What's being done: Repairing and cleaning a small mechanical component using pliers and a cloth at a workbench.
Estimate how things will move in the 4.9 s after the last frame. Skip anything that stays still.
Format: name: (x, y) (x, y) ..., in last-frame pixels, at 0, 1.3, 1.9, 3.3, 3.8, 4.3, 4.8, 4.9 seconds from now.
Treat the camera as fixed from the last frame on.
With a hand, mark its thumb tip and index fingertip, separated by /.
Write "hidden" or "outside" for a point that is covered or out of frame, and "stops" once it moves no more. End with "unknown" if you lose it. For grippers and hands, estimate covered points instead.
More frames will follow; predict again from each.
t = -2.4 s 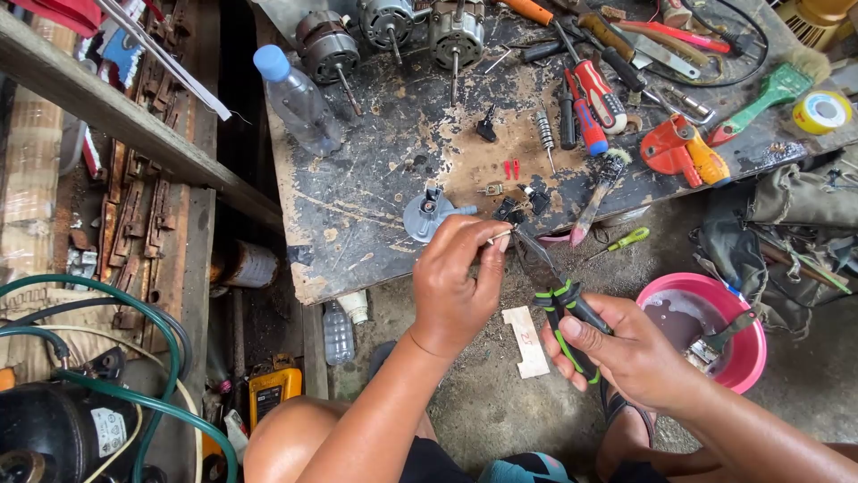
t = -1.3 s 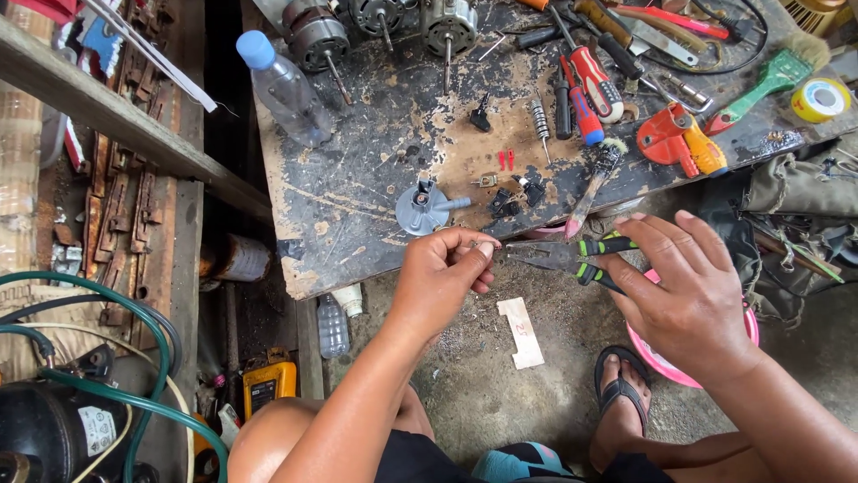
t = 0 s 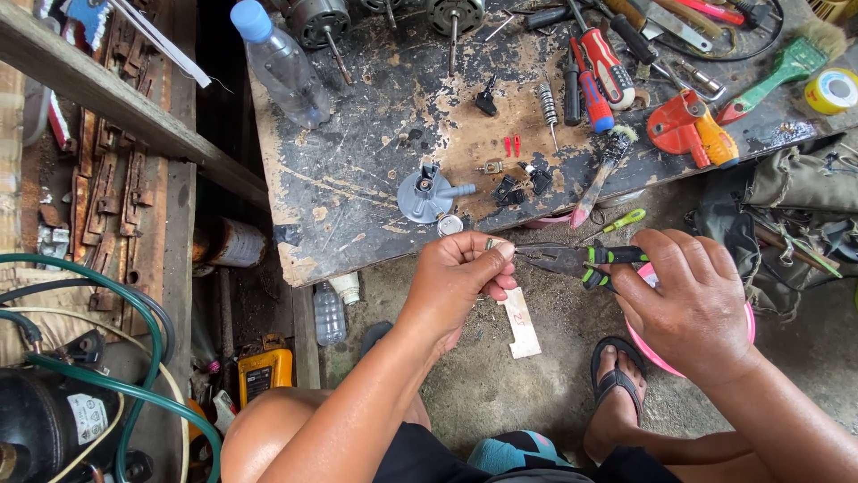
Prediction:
green and black pliers: (587, 263) (587, 214) (583, 219) (352, 257) (334, 230) (318, 205) stops
small metal contact clip: (495, 246) (503, 187) (495, 196) (290, 160) (323, 159) (434, 181) (476, 158) (481, 155)
left hand: (510, 250)/(508, 256) (516, 189)/(518, 185) (497, 202)/(506, 200) (301, 165)/(305, 163) (318, 177)/(321, 166) (432, 197)/(428, 184) (467, 170)/(468, 158) (471, 164)/(473, 154)
right hand: (614, 260)/(632, 282) (622, 244)/(623, 239) (622, 241)/(608, 226) (365, 304)/(376, 287) (314, 258)/(315, 235) (541, 174)/(537, 163) (510, 185)/(518, 182) (513, 173)/(521, 175)

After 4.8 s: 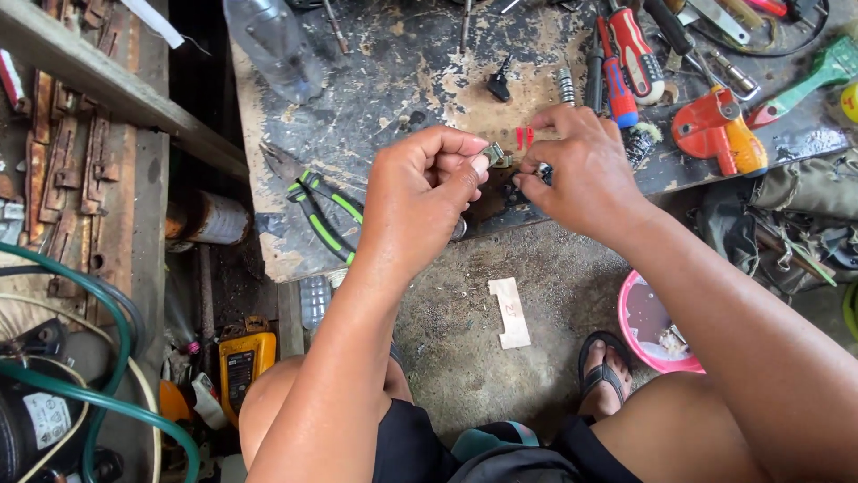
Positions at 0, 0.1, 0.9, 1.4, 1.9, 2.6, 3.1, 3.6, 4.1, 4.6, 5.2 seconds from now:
small metal contact clip: (492, 153) (498, 149) (545, 172) (541, 164) (540, 178) (543, 179) (528, 171) (478, 156) (426, 155) (426, 162) (427, 162)
small black plastic insert: (519, 184) (523, 181) (554, 161) (554, 160) (542, 175) (547, 178) (534, 169) (481, 154) (424, 151) (421, 160) (424, 158)
round grey plastic housing with spout: (418, 188) (418, 188) (418, 188) (418, 188) (418, 188) (418, 188) (427, 180) (438, 185) (442, 184) stops
left hand: (480, 166)/(482, 151) (486, 159)/(489, 148) (537, 179)/(530, 163) (535, 174)/(530, 174) (529, 164)/(536, 165) (533, 188)/(534, 167) (433, 157)/(432, 136) (442, 202)/(418, 163) (437, 199)/(418, 168) (434, 199)/(421, 170) (426, 196)/(420, 167)
right hand: (522, 180)/(531, 176) (526, 167)/(535, 169) (564, 163)/(570, 156) (553, 176)/(562, 155) (557, 180)/(544, 163) (557, 186)/(553, 161) (547, 174)/(536, 157) (487, 150)/(475, 139) (429, 152)/(431, 152) (437, 156)/(440, 171) (438, 154)/(445, 173)

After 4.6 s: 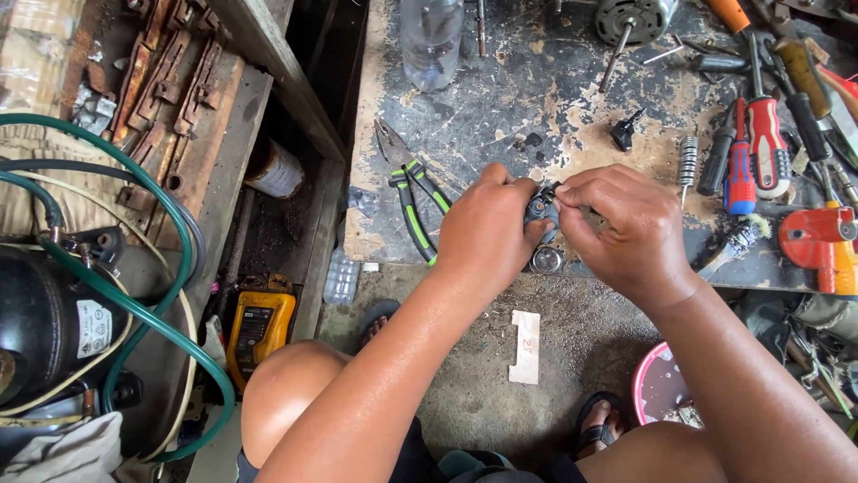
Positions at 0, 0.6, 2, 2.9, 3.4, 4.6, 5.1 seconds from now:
small metal contact clip: (551, 192) (554, 193) (610, 213) (577, 220) (577, 222) (626, 234) (626, 245)
small black plastic insert: (551, 189) (555, 189) (610, 211) (579, 219) (578, 221) (627, 225) (624, 234)
round grey plastic housing with spout: (540, 211) (543, 213) (583, 230) (567, 236) (566, 240) hidden hidden
left hand: (541, 229)/(534, 195) (537, 224)/(536, 193) (593, 243)/(589, 203) (568, 248)/(563, 218) (561, 249)/(559, 221) (616, 243)/(626, 215) (603, 243)/(624, 216)
right hand: (565, 190)/(564, 205) (568, 188)/(569, 209) (623, 215)/(624, 242) (589, 217)/(588, 222) (591, 220)/(584, 213) (647, 236)/(644, 225) (643, 271)/(644, 266)

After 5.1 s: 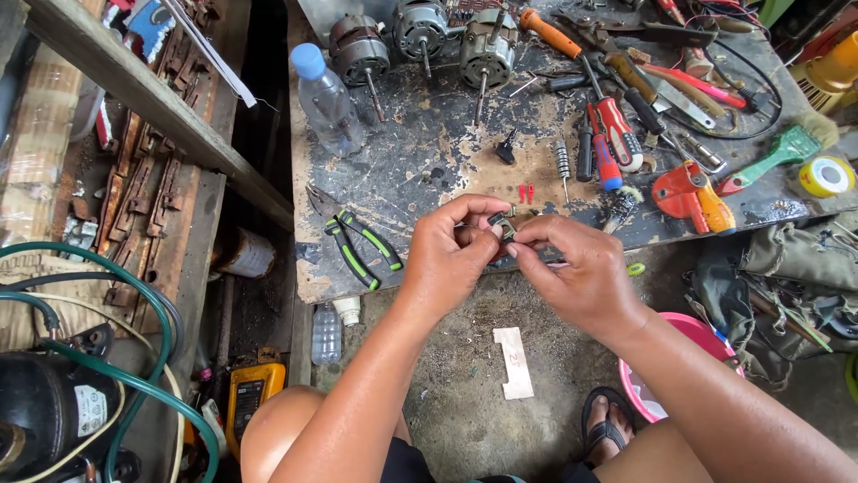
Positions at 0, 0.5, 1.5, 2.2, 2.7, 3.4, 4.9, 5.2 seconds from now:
green and black pliers: (341, 227) (341, 227) (341, 227) (341, 227) (387, 259) (395, 217) (553, 260) (549, 264)
small metal contact clip: (503, 229) (510, 246) (518, 258) (521, 268) (434, 253) (293, 229) (458, 255) (458, 256)
small black plastic insert: (499, 221) (504, 243) (508, 254) hidden hidden hidden hidden hidden
left hand: (492, 233)/(500, 209) (504, 252)/(506, 230) (512, 264)/(517, 257) (524, 273)/(528, 271) (373, 232)/(380, 229) (289, 231)/(305, 227) (457, 252)/(451, 273) (458, 252)/(457, 266)
right hand: (516, 244)/(513, 239) (531, 260)/(530, 254) (534, 262)/(532, 262) (546, 272)/(538, 285) (407, 245)/(414, 248) (410, 260)/(421, 250) (601, 269)/(593, 267) (578, 268)/(588, 269)

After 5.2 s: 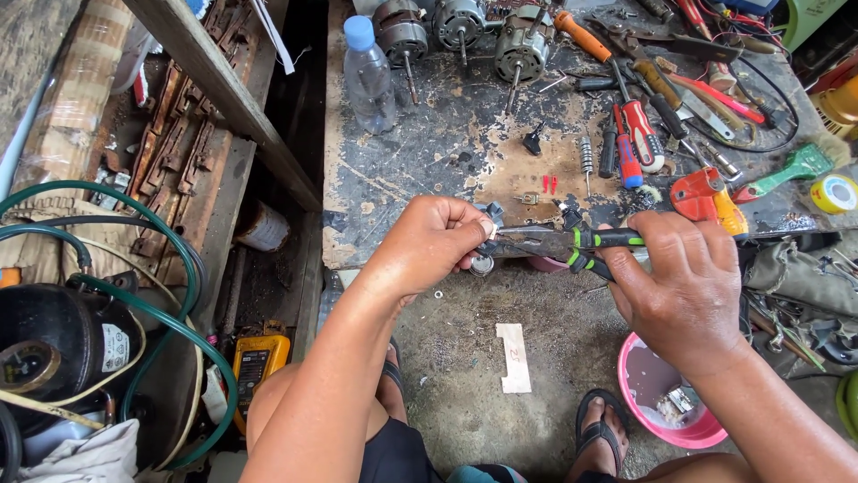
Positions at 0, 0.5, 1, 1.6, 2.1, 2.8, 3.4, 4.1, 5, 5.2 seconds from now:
green and black pliers: (574, 248) (579, 248) (578, 248) (580, 261) (582, 267) (545, 267) (378, 217) (368, 211) stops
small metal contact clip: (489, 229) (500, 223) (510, 206) (519, 213) (523, 219) (443, 214) hidden hidden hidden (549, 232)
left hand: (490, 226)/(488, 239) (499, 219)/(497, 234) (502, 209)/(510, 209) (508, 214)/(519, 208) (513, 223)/(524, 217) (429, 215)/(443, 211) (338, 198)/(353, 194) (404, 218)/(407, 229) (517, 248)/(531, 240) (520, 257)/(539, 236)
right hand: (607, 248)/(615, 250) (603, 279)/(616, 262) (580, 281)/(605, 275) (580, 303)/(601, 315) (587, 310)/(610, 323) (552, 308)/(559, 289) (393, 261)/(394, 254) (423, 243)/(427, 239) (529, 273)/(531, 228) (564, 251)/(564, 228)

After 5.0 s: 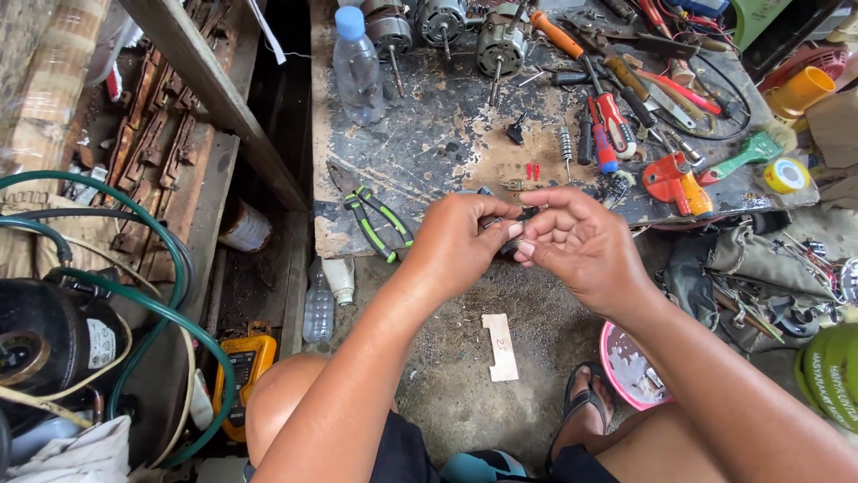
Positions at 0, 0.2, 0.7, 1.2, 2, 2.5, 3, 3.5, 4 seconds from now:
small metal contact clip: hidden (537, 210) (574, 206) (579, 196) (568, 206) (558, 222) (558, 214) (542, 232) (541, 227)
small black plastic insert: (527, 213) (538, 209) (568, 196) (568, 205) (567, 207) (557, 225) (557, 208) (544, 231) (544, 227)
left hand: (508, 224)/(522, 217) (510, 235)/(527, 215) (561, 212)/(557, 201) (554, 209)/(560, 196) (553, 206)/(560, 190) (550, 208)/(552, 211) (553, 222)/(552, 206) (532, 231)/(534, 218) (528, 238)/(531, 218)
right hand: (521, 247)/(521, 205) (552, 227)/(550, 206) (578, 206)/(596, 206) (588, 198)/(596, 204) (582, 201)/(582, 192) (565, 219)/(564, 203) (564, 208)/(570, 199) (550, 233)/(539, 218) (553, 231)/(545, 217)

